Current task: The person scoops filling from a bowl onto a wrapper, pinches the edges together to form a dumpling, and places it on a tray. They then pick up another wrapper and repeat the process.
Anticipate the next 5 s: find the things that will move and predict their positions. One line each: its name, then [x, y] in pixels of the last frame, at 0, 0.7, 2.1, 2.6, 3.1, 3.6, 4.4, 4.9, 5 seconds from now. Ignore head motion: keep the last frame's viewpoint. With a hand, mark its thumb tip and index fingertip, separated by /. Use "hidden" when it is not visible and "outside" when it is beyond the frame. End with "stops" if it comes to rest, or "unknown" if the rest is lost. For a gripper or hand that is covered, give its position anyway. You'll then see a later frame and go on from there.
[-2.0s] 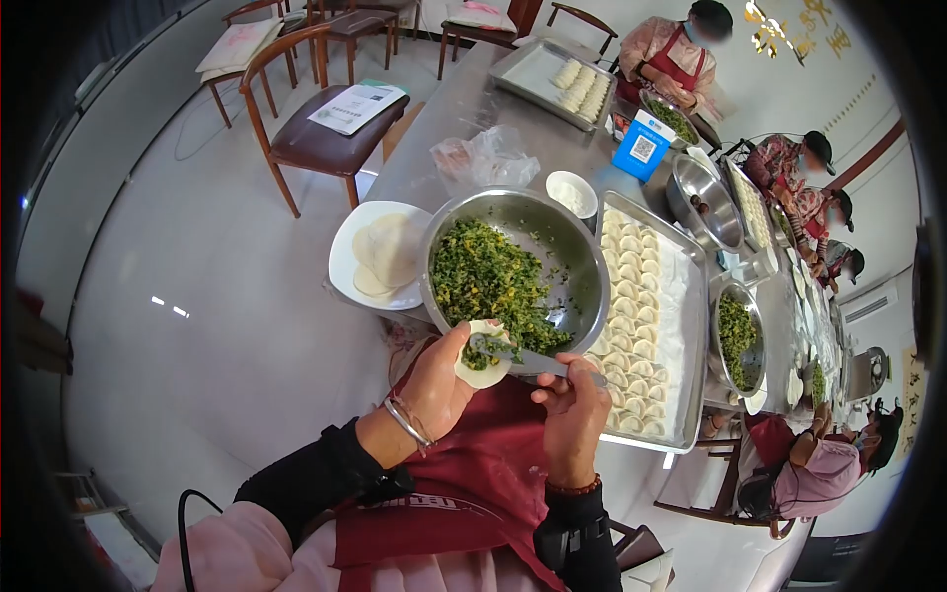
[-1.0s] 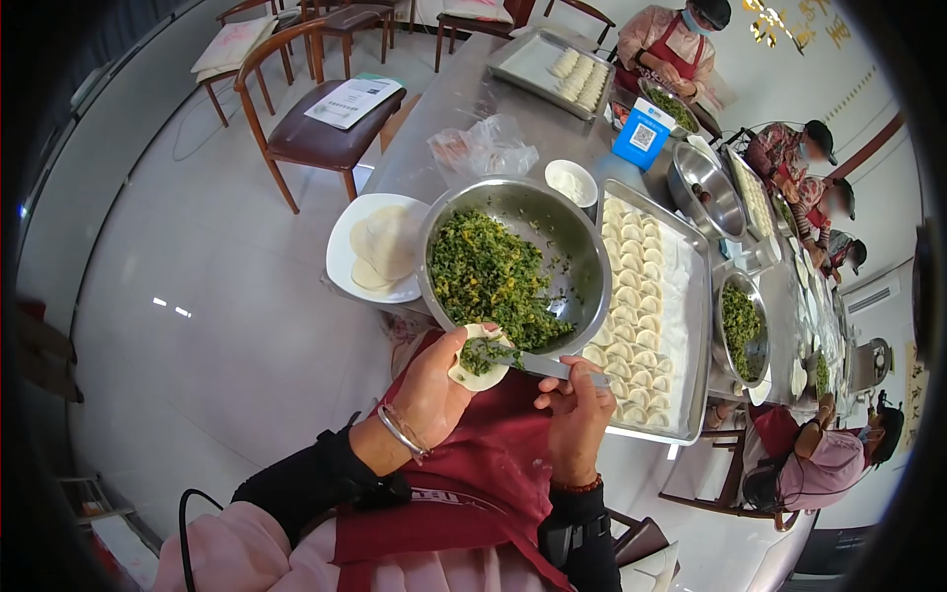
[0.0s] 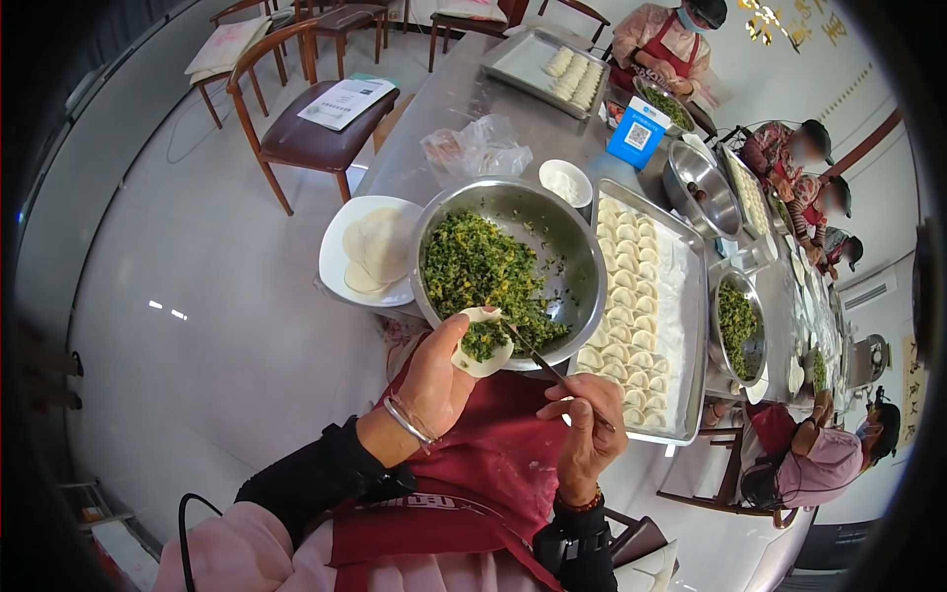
dumpling wrapper with green filling: [482, 340] [479, 344] [484, 369] [483, 377] [480, 382] [482, 384] [492, 420] [493, 456] [491, 463]
flat metal filling spatula: [547, 369] [563, 351] [549, 380] [543, 392] [563, 381] [515, 346] hidden hidden hidden
left hand: [462, 317]/[493, 310] [460, 323]/[491, 316] [469, 338]/[505, 337] [468, 348]/[505, 349] [465, 351]/[500, 351] [472, 357]/[503, 355] [484, 406]/[515, 399] [511, 471]/[520, 435] [508, 476]/[519, 441]
right hand: [582, 398]/[574, 381] [597, 383]/[591, 368] [598, 378]/[576, 373] [591, 385]/[566, 382] [615, 373]/[591, 374] [524, 354]/[522, 346] [507, 430]/[511, 425] [513, 453]/[523, 449] [514, 460]/[523, 456]

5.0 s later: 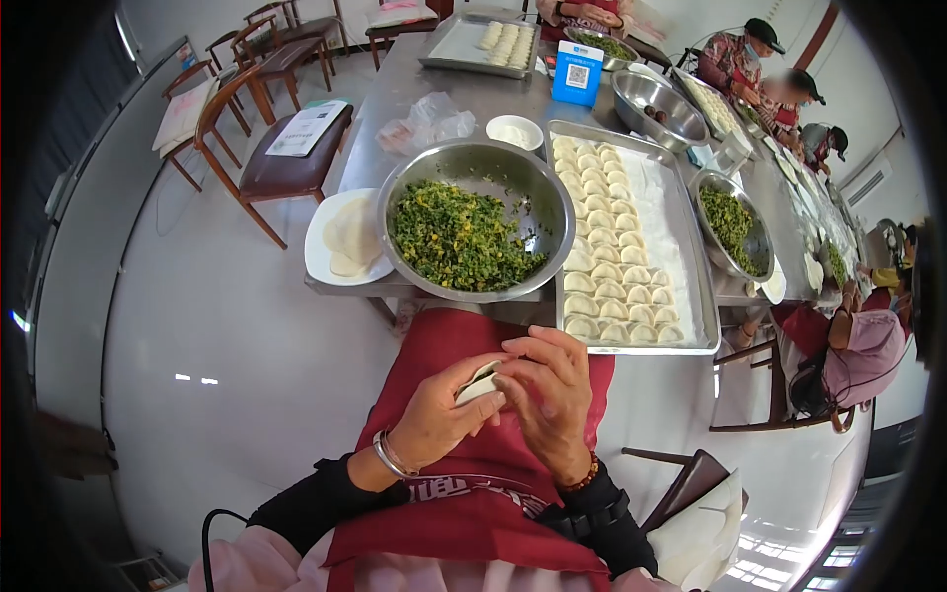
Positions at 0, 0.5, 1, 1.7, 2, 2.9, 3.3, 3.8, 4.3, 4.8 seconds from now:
dumpling wrapper with green filling: [479, 385] [492, 384] [492, 386] [495, 401] [500, 406] [495, 412] [490, 417] [498, 416] [498, 406] [497, 408]
left hand: [501, 397]/[506, 361] [497, 389]/[508, 359] [503, 397]/[511, 363] [513, 417]/[525, 373] [510, 425]/[525, 377] [504, 433]/[518, 384] [510, 433]/[518, 385] [505, 431]/[523, 381] [508, 423]/[519, 372] [504, 424]/[517, 381]
right hand: [502, 378]/[506, 367] [503, 399]/[514, 367] [516, 392]/[521, 383] [511, 406]/[525, 387] [513, 409]/[532, 394] [508, 417]/[526, 403] [505, 424]/[517, 408] [502, 419]/[517, 402] [504, 417]/[521, 399] [503, 421]/[511, 405]

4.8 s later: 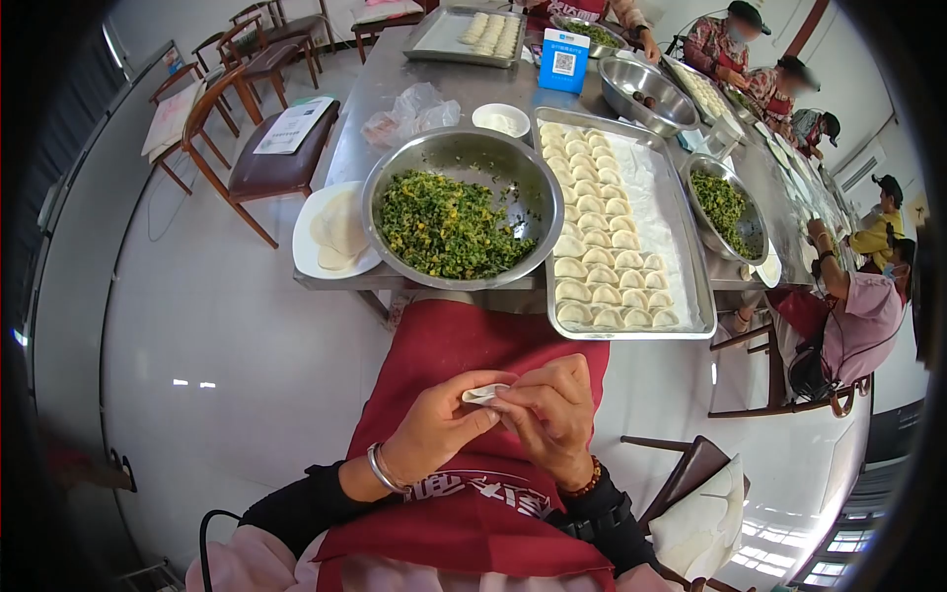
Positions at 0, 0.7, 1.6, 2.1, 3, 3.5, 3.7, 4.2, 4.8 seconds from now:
dumpling wrapper with green filling: [487, 397] [487, 404] [495, 413] [498, 412] [498, 420] [496, 401] [485, 402] [481, 401] [490, 398]
left hand: [496, 413]/[508, 368] [495, 409]/[506, 365] [493, 409]/[505, 363] [486, 412]/[505, 371] [494, 413]/[506, 387] [496, 409]/[502, 380] [497, 409]/[499, 379] [498, 407]/[494, 377] [499, 411]/[509, 381]
right hand: [494, 409]/[501, 392] [492, 408]/[497, 396] [491, 405]/[497, 393] [485, 401]/[496, 390] [493, 397]/[492, 387] [486, 398]/[484, 381] [485, 403]/[479, 385] [487, 403]/[483, 380] [491, 397]/[489, 367]

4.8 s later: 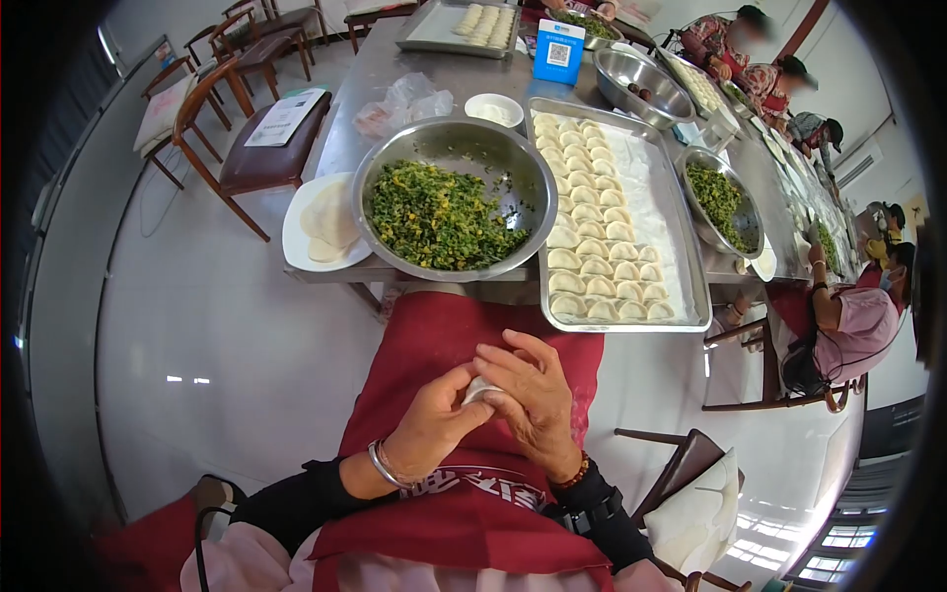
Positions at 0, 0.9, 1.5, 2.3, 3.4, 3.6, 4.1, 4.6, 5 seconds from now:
dumpling wrapper with green filling: [482, 392] [496, 387] [499, 378] [500, 372] [503, 383] [493, 387] [506, 384] [507, 392] [516, 402]
left hand: [492, 406]/[502, 374] [490, 402]/[506, 368] [502, 394]/[511, 355] [504, 385]/[517, 346] [503, 396]/[510, 361] [505, 402]/[511, 365] [505, 397]/[522, 364] [505, 403]/[524, 371] [513, 414]/[532, 381]
right hand: [484, 391]/[482, 361] [484, 390]/[493, 352] [515, 394]/[525, 354] [528, 363]/[538, 352] [497, 400]/[506, 352] [497, 395]/[502, 357] [504, 388]/[511, 351] [532, 398]/[537, 379] [542, 396]/[544, 389]

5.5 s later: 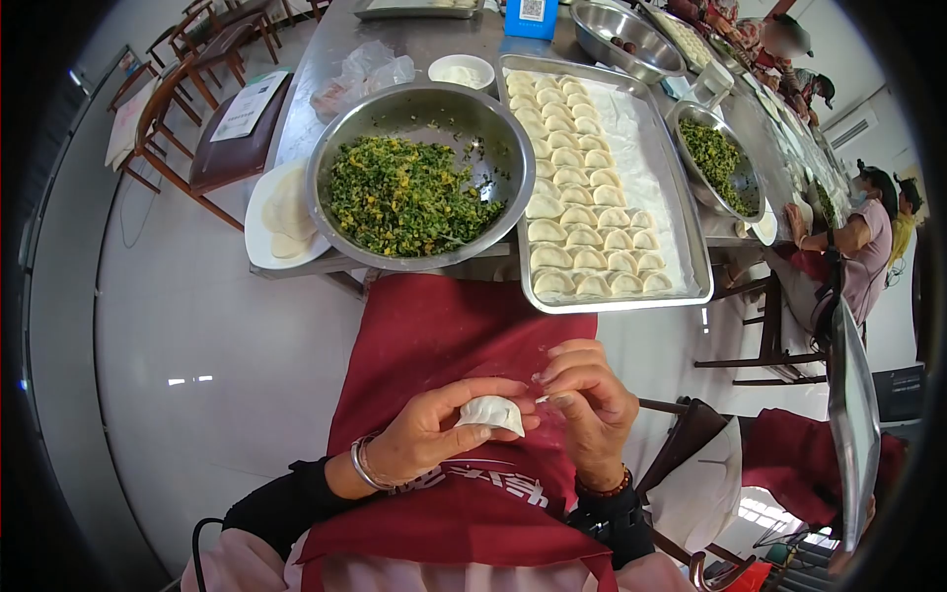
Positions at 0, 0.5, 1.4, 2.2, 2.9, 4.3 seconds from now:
left hand: [492, 433]/[519, 386] [496, 430]/[519, 383] [496, 434]/[514, 382] [497, 434]/[510, 384] [488, 436]/[505, 389] [494, 412]/[507, 397]
right hand: [543, 393]/[550, 389] [524, 432]/[543, 418] [506, 423]/[518, 408] [494, 430]/[503, 408] [481, 425]/[486, 389] [489, 392]/[484, 383]

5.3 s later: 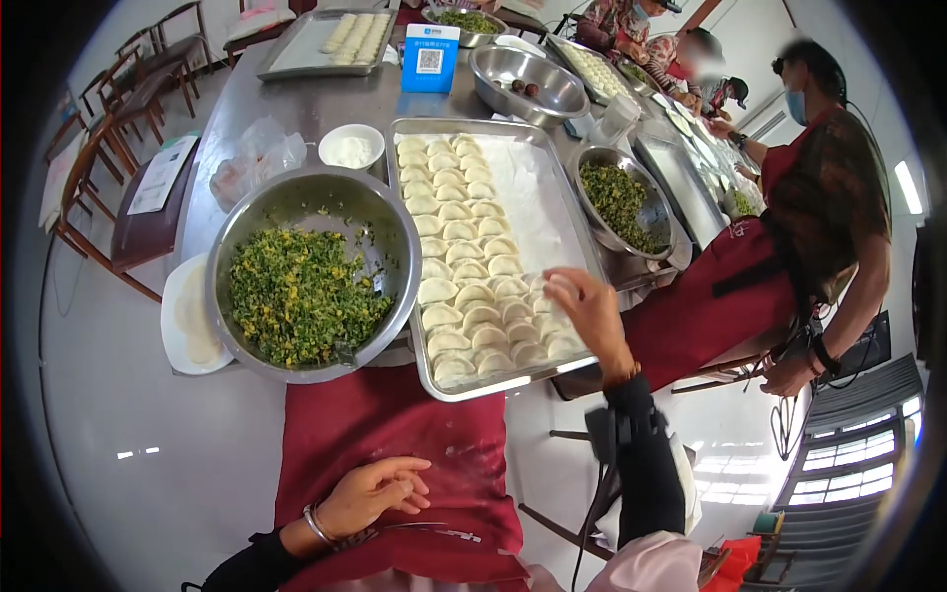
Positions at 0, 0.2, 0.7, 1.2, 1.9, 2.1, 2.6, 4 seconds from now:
dumpling wrapper with green filling: [550, 293] [545, 265] [533, 260] [524, 267] stops
flat metal filling spatula: [346, 354] [346, 354] [346, 354] [346, 354] hidden hidden hidden [385, 266]
plain round dumpling wrapper: [197, 306] [197, 306] [197, 306] [197, 306] [197, 306] [201, 303] [197, 302] [201, 362]
left hand: [409, 484]/[427, 468] [404, 479]/[420, 463] [399, 474]/[414, 456] [350, 452]/[369, 434] [192, 308]/[184, 308] [191, 301]/[186, 307] [192, 295]/[186, 299] [178, 357]/[199, 335]
right hand: [553, 288]/[553, 275] [552, 259]/[544, 247] [537, 260]/[528, 249] [536, 262]/[530, 251] [535, 336]/[530, 326] [524, 355]/[515, 346] [416, 378]/[403, 343] [385, 250]/[373, 255]

